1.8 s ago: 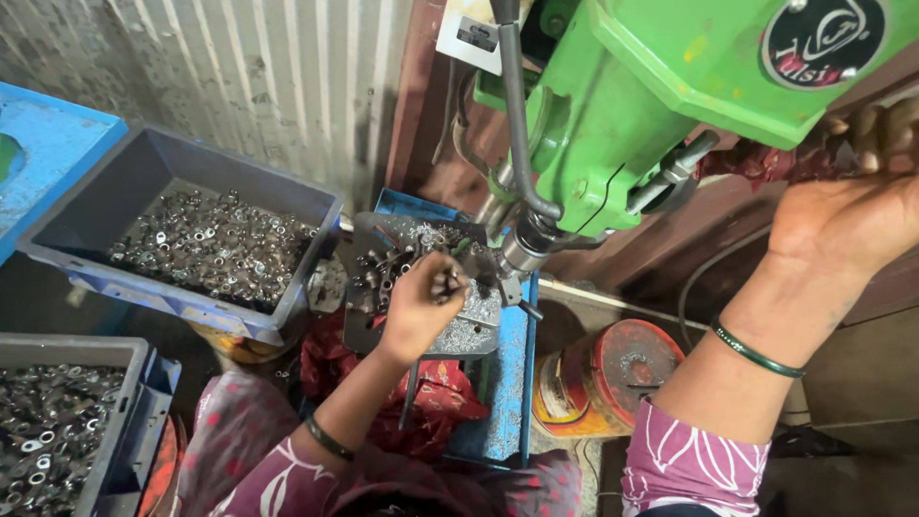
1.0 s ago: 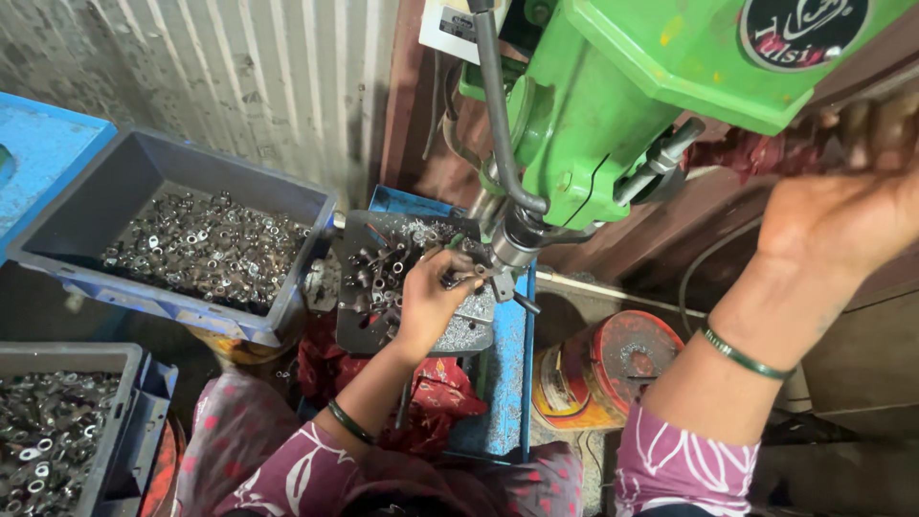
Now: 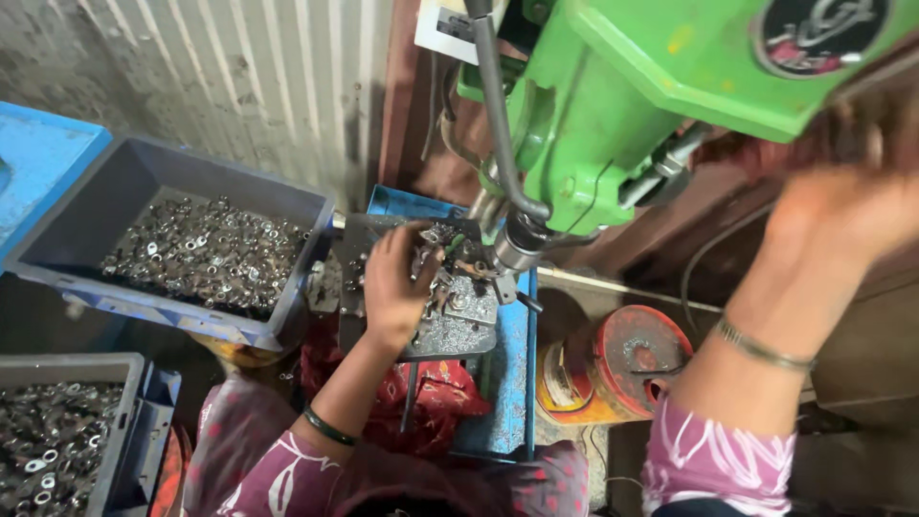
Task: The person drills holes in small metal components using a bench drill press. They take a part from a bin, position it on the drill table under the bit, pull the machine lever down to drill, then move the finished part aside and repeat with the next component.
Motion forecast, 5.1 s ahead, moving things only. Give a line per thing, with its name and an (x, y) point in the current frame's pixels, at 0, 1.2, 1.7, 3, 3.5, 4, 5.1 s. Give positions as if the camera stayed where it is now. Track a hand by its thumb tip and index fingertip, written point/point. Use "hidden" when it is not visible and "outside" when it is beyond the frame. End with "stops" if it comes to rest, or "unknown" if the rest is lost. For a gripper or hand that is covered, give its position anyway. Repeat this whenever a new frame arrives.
drill press feed lever wrapped in red cloth: (807, 144) (806, 130) (809, 175) (784, 154) (789, 154) (796, 153) (789, 199)
small metal eyelet part: hidden hidden hidden hidden (437, 268) (474, 276) (482, 277)
left hand: (437, 257)/(426, 233) (456, 272)/(456, 263) (474, 284)/(472, 272) (382, 257)/(386, 233) (443, 271)/(445, 254) (475, 287)/(465, 268) (478, 285)/(470, 274)
right hand: outside/(881, 172) outside/(907, 106) outside/(893, 213) outside/(889, 177) outside/(890, 181) outside/(899, 184) outside/(869, 267)

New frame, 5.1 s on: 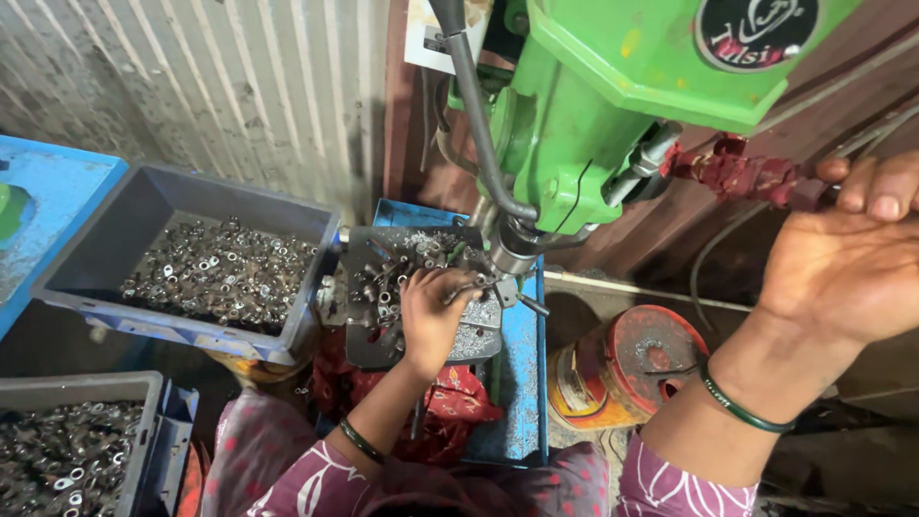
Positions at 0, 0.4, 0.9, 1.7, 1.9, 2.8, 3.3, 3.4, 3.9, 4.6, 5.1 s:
drill press feed lever wrapped in red cloth: (783, 185) (740, 251) (782, 136) (785, 139) (786, 141) (750, 238) (751, 227) (739, 255) (771, 117) stops
left hand: (478, 291)/(470, 281) (473, 286)/(466, 274) (455, 266)/(447, 271) (477, 300)/(473, 284) (479, 289)/(475, 277) (472, 289)/(471, 273) (471, 290)/(471, 276) (471, 289)/(470, 276) (439, 276)/(444, 264) (391, 301)/(372, 284) (442, 278)/(435, 263)
right hand: outside/(871, 251) (908, 354)/(809, 334) outside/(894, 154) outside/(882, 156) outside/(883, 160) outside/(836, 301) outside/(836, 290) (910, 361)/(805, 341) (901, 85)/(862, 111) (888, 83)/(857, 90) (903, 73)/(879, 65)

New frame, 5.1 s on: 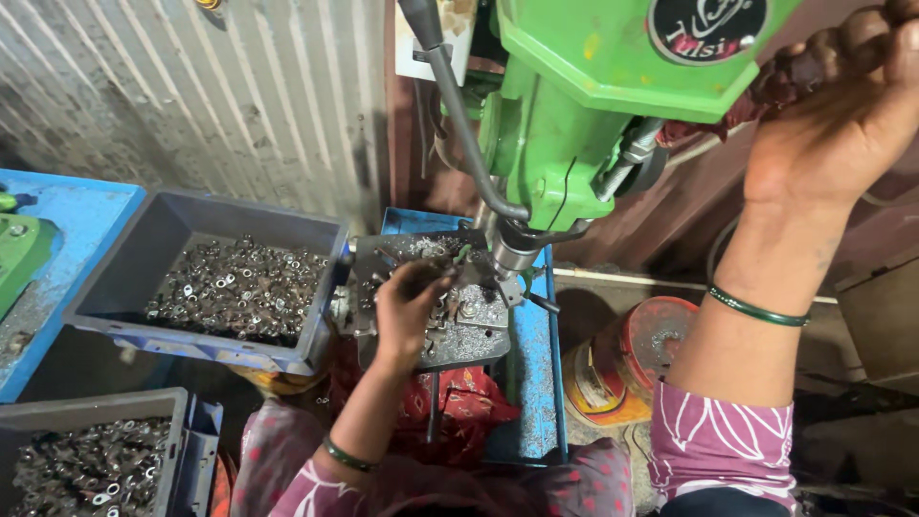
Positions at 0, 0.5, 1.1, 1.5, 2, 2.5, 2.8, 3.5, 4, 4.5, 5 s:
drill press feed lever wrapped in red cloth: (761, 98) (764, 100) (731, 238) (747, 198) (767, 95) (771, 95) (766, 109) (732, 237) (772, 80) (736, 231) (769, 102)
small metal eyelet part: (447, 273) (487, 280) (486, 280) (486, 280) hidden hidden hidden hidden hidden hidden hidden
left hand: (447, 282)/(439, 267) (487, 292)/(474, 280) (482, 292)/(474, 275) (481, 287)/(473, 280) (462, 277)/(454, 275) (470, 294)/(470, 281) (475, 300)/(479, 285) (439, 289)/(438, 265) (472, 283)/(466, 264) (461, 279)/(456, 263) (436, 274)/(433, 258)
right hand: (897, 45)/(872, 40) (914, 81)/(869, 82) outside/(801, 316) outside/(844, 251) outside/(876, 64) outside/(883, 49) (913, 86)/(880, 89) (801, 302)/(802, 303) outside/(895, 11) (820, 294)/(800, 299) outside/(888, 66)

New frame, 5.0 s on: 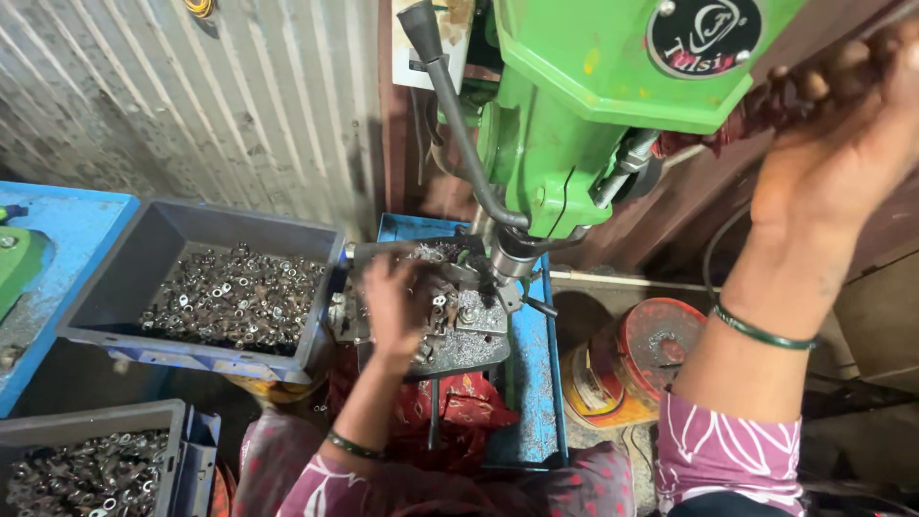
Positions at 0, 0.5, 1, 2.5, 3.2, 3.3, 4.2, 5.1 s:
drill press feed lever wrapped in red cloth: (758, 111) (760, 106) (758, 107) (729, 240) (772, 88) (771, 88) (755, 147) (726, 239)
small metal eyelet part: hidden hidden hidden hidden (453, 281) (455, 284) (483, 287) hidden
left hand: (433, 281)/(430, 265) (442, 252)/(442, 247) (477, 297)/(468, 278) (482, 294)/(472, 288) (456, 287)/(452, 289) (450, 291)/(450, 279) (473, 304)/(469, 292) (431, 292)/(431, 272)
right hand: (905, 79)/(871, 76) (883, 74)/(868, 43) (882, 70)/(868, 51) (823, 306)/(793, 306) (885, 49)/(835, 57) (890, 48)/(838, 48) (847, 159)/(845, 159) (775, 284)/(799, 298)

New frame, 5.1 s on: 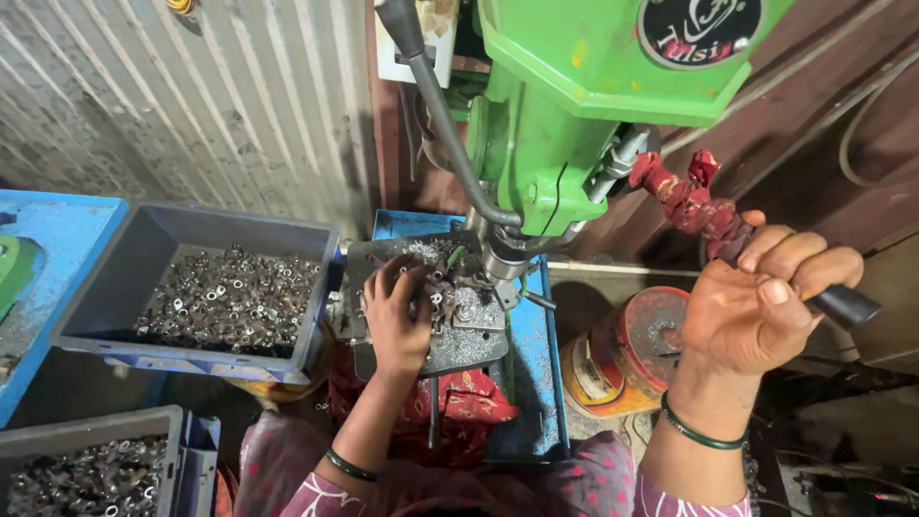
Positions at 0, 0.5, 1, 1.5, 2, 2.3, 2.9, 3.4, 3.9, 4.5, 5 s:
drill press feed lever wrapped in red cloth: (725, 230) (760, 96) (760, 112) (759, 111) (760, 112) (762, 112) (721, 223) (732, 218) (747, 79) (752, 80) (719, 227)
small metal eyelet part: hidden hidden hidden (443, 267) (476, 286) (478, 286) (473, 282) hidden hidden hidden hidden
small metal eyelet part: hidden hidden hidden hidden hidden hidden hidden hidden (462, 280) (481, 282) (478, 282)
left hand: (426, 290)/(425, 269) (443, 290)/(443, 278) (426, 272)/(441, 263) (458, 274)/(442, 264) (475, 297)/(464, 280) (474, 301)/(464, 284) (473, 294)/(461, 276) (452, 286)/(430, 253) (456, 281)/(456, 285) (473, 295)/(470, 282) (468, 294)/(466, 280)
right hand: (776, 276)/(801, 289) (866, 68)/(875, 53) (862, 99)/(863, 93) (872, 103)/(860, 106) (871, 107)/(845, 118) (876, 110)/(845, 130) (849, 291)/(804, 289) (856, 271)/(813, 275) (874, 30)/(853, 24) (881, 43)/(855, 32) (832, 289)/(790, 296)

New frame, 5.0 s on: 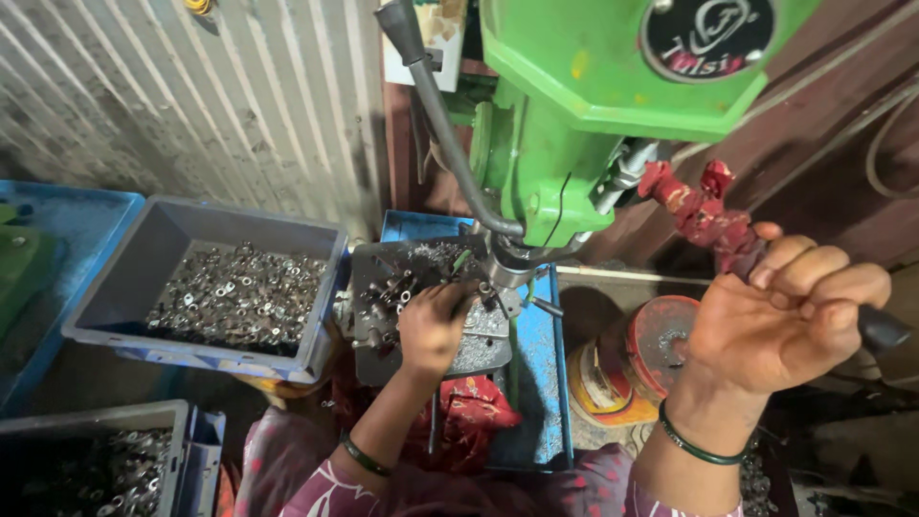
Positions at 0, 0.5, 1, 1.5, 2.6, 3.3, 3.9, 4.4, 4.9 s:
drill press feed lever wrapped in red cloth: (732, 241) (759, 183) (761, 125) (768, 122) (757, 142) (733, 244) (777, 98) (780, 105) (768, 177)
small metal eyelet part: hidden hidden hidden (366, 284) (486, 292) (483, 288) hidden hidden hidden
left hand: (473, 300)/(472, 286) (479, 299)/(476, 285) (375, 285)/(369, 260) (391, 275)/(383, 252) (498, 301)/(480, 285) (471, 291)/(468, 286) (468, 287)/(464, 283) (459, 302)/(458, 286) (472, 303)/(467, 290)
right hand: (850, 310)/(806, 315) (884, 214)/(835, 233) (900, 97)/(839, 134) outside/(853, 133) (867, 137)/(801, 159) (862, 335)/(801, 316) (908, 50)/(903, 20) (904, 72)/(902, 57) (868, 216)/(874, 212)

